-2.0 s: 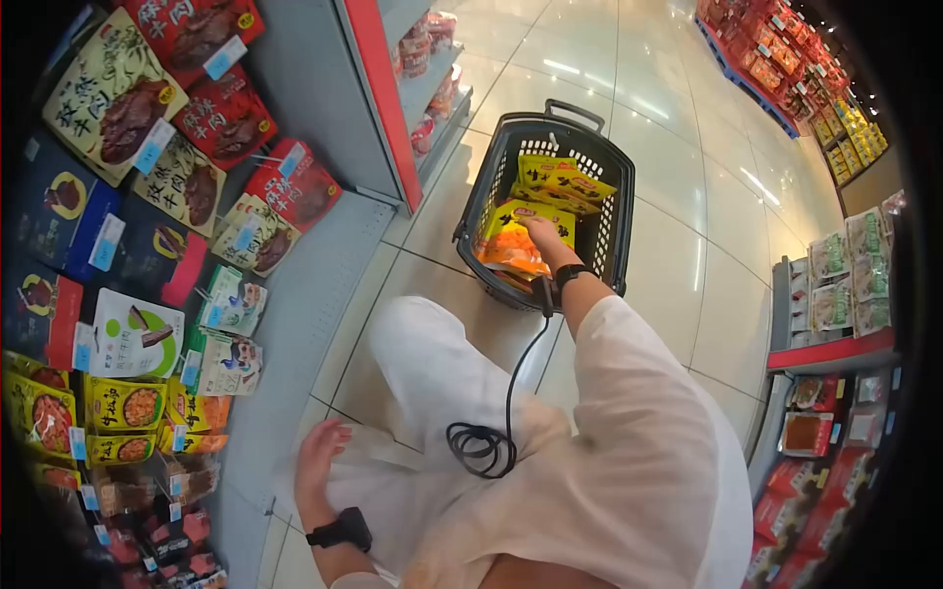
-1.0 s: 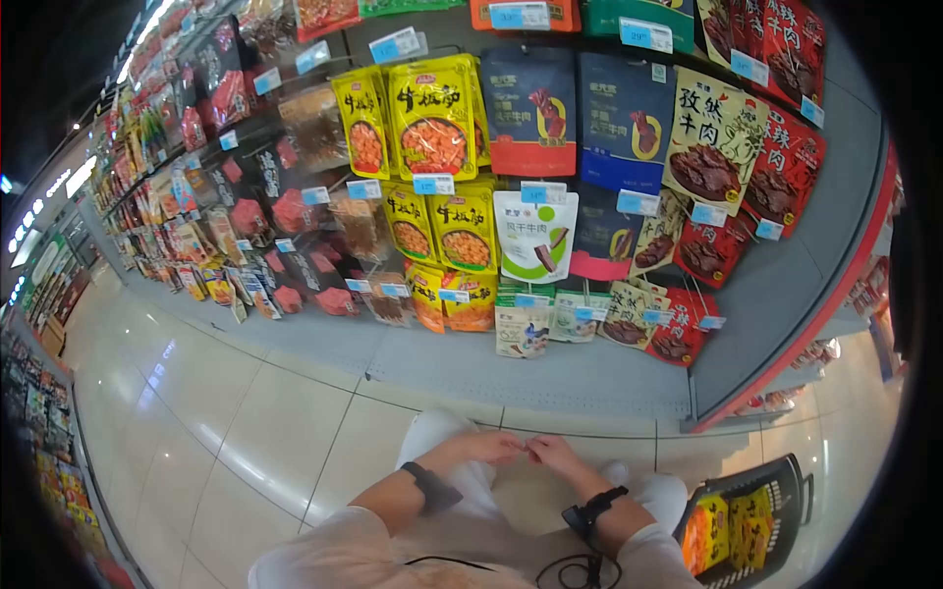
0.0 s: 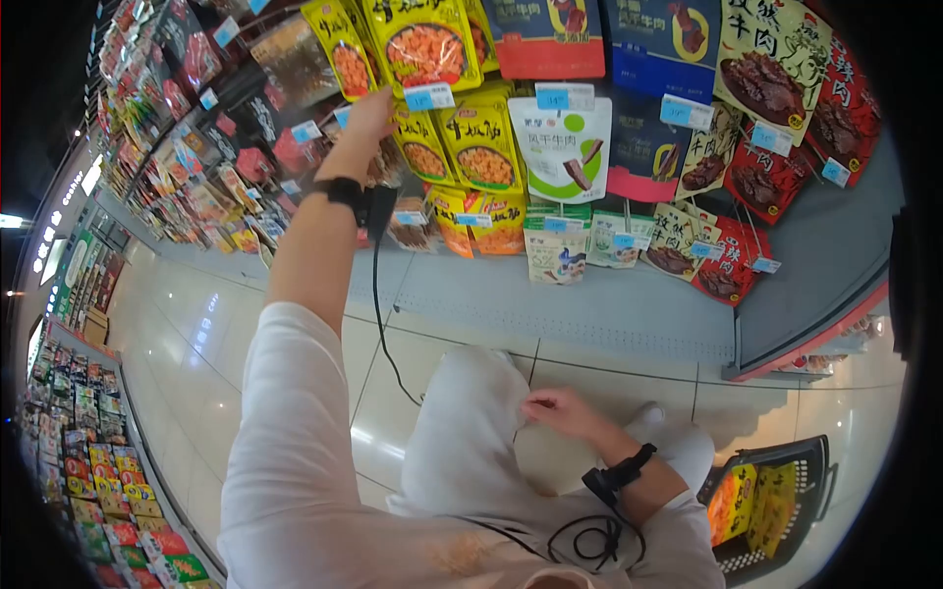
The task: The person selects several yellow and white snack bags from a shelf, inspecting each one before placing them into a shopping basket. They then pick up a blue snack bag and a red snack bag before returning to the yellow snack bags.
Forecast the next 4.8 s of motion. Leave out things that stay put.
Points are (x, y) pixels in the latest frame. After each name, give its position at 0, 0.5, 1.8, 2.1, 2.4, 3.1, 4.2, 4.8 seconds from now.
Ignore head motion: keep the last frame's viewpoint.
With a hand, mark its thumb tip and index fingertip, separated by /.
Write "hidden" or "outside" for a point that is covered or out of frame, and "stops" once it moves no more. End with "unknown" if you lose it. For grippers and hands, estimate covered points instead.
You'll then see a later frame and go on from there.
yellow beef tendon snack bag: (423, 35) (420, 34) (439, 8) (453, 88) (557, 296) (574, 332) (784, 497) (743, 520)
left hand: (389, 86)/(393, 97) (412, 71)/(398, 71) (430, 42)/(426, 30) (448, 152)/(442, 125) (530, 341)/(531, 325) (544, 352)/(551, 349) (583, 412)/(595, 404) (576, 416)/(588, 410)
right hand: (526, 409)/(524, 411) (526, 399)/(525, 400) (533, 402)/(528, 401) (541, 392)/(534, 387) (566, 367)/(562, 353) (577, 366)/(571, 355) (768, 509)/(770, 506) (734, 528)/(735, 527)

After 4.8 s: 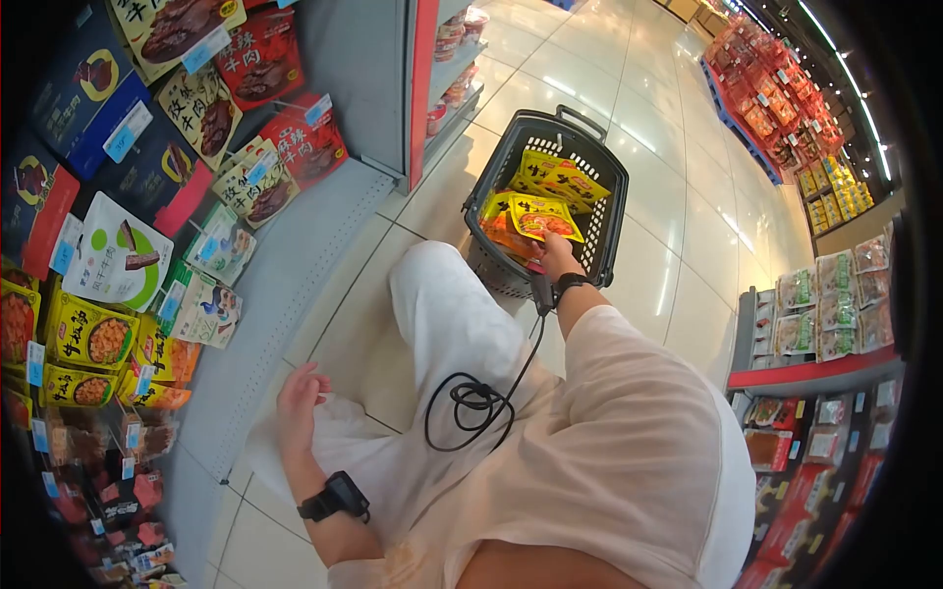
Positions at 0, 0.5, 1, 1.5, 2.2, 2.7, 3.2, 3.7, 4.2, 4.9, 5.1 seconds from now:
yellow beef tendon snack bag: (542, 219) (542, 226) (544, 236) (546, 238) hidden hidden hidden hidden hidden hidden hidden
left hand: (314, 381)/(316, 366) (320, 385)/(320, 368) (326, 382)/(327, 367) (328, 384)/(328, 369) (327, 384)/(324, 368) (267, 421)/(267, 410) (57, 449)/(58, 456) unknown
right hand: (546, 230)/(547, 228) (553, 235)/(552, 230) (547, 252)/(546, 249) (544, 254)/(545, 250) (476, 166)/(468, 159) (299, 406)/(305, 416) (287, 418)/(297, 429) (285, 406)/(294, 421) (280, 406)/(290, 421) (282, 403)/(292, 419) (278, 396)/(285, 410)

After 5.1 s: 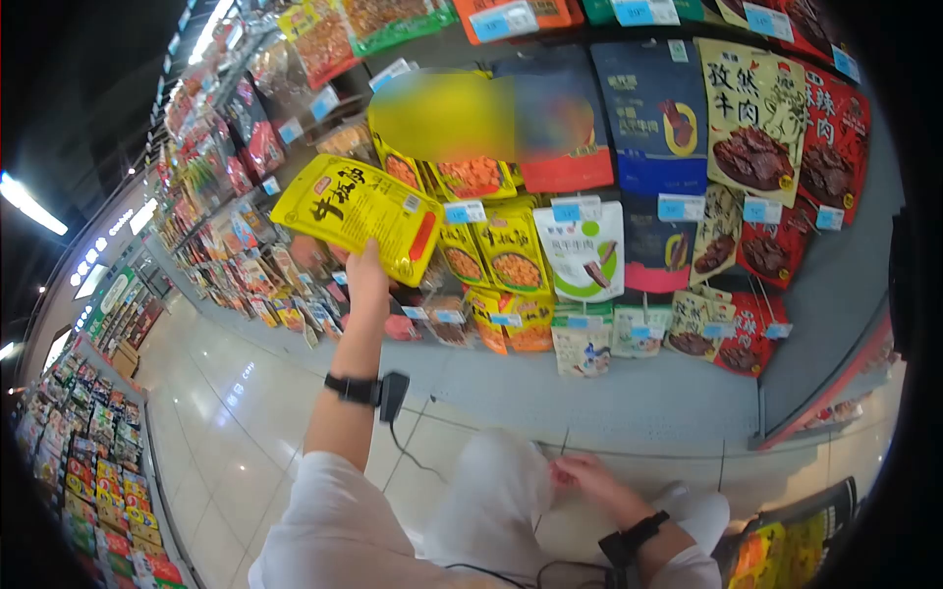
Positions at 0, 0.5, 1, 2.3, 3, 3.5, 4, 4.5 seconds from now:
yellow beef tendon snack bag: (358, 216) (556, 428) (579, 470) (615, 431) (613, 432) (580, 436) (575, 430) (574, 424)
left hand: (375, 243)/(382, 236) (525, 451)/(537, 445) (545, 451)/(534, 430) (546, 450)/(558, 435) (545, 453)/(554, 438) (562, 464)/(568, 446) stops
right hand: (561, 460)/(549, 468) (580, 457)/(575, 442) (599, 462)/(590, 459) (591, 470)/(594, 451) (611, 456)/(615, 437) (603, 460)/(599, 450) (587, 470)/(589, 452) (592, 465)/(592, 449)

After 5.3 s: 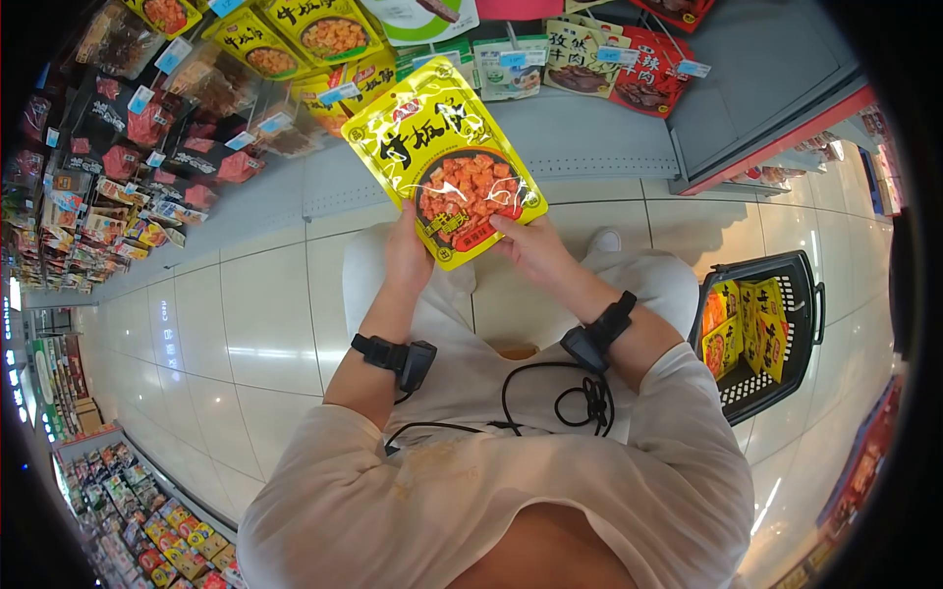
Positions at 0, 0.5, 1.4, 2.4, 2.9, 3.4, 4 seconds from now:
yellow beef tendon snack bag: (443, 163) (447, 160) (436, 204) (475, 201) (479, 219) (490, 201) (488, 209)
left hand: (406, 199)/(432, 188) (415, 200)/(437, 189) (423, 222)/(453, 208) (454, 225)/(473, 210) (499, 267)/(486, 224) (498, 267)/(490, 214) (432, 236)/(458, 213)
right hand: (494, 217)/(490, 196) (498, 215)/(494, 196) (472, 282)/(453, 240) (479, 254)/(486, 203) (492, 232)/(493, 206) (504, 219)/(508, 195) (535, 211)/(519, 198)

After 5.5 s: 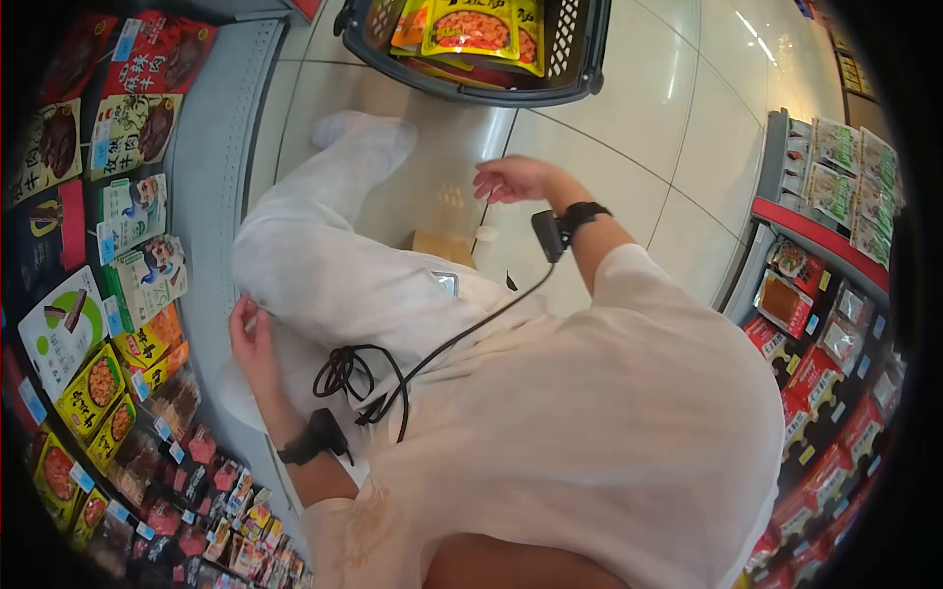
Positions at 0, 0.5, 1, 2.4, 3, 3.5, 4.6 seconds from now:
small round white object: (486, 234) (486, 234) (476, 241) (349, 280) (333, 391) hidden hidden
left hand: (259, 310)/(248, 295) (380, 273)/(372, 231) (377, 239)/(373, 201) (340, 349)/(336, 319) (346, 394)/(336, 390) (323, 416)/(322, 412) (296, 337)/(300, 315)
right hand: (483, 169)/(482, 186) (485, 220)/(491, 226) (480, 243)/(483, 233) (372, 280)/(337, 253) (355, 386)/(328, 370) (298, 340)/(276, 328) (350, 440)/(301, 423)

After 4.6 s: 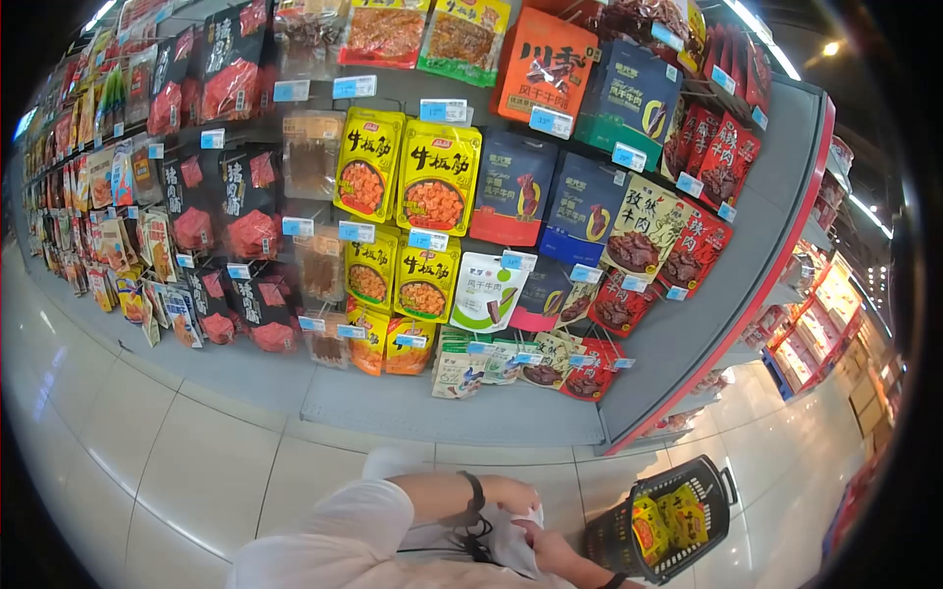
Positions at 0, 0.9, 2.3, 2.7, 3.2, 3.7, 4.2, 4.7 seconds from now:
left hand: (523, 510)/(529, 511) (523, 515)/(519, 503) (568, 540)/(574, 515) (564, 522)/(571, 502) (536, 516)/(542, 495) (526, 505)/(525, 488) (511, 479)/(507, 454) (522, 491)/(522, 489)
right hand: (519, 552)/(523, 520) (531, 571)/(532, 542) (568, 555)/(558, 549) (580, 532)/(571, 533) (571, 528)/(579, 526) (567, 539)/(577, 533) (580, 529)/(583, 526) (653, 497)/(671, 491)

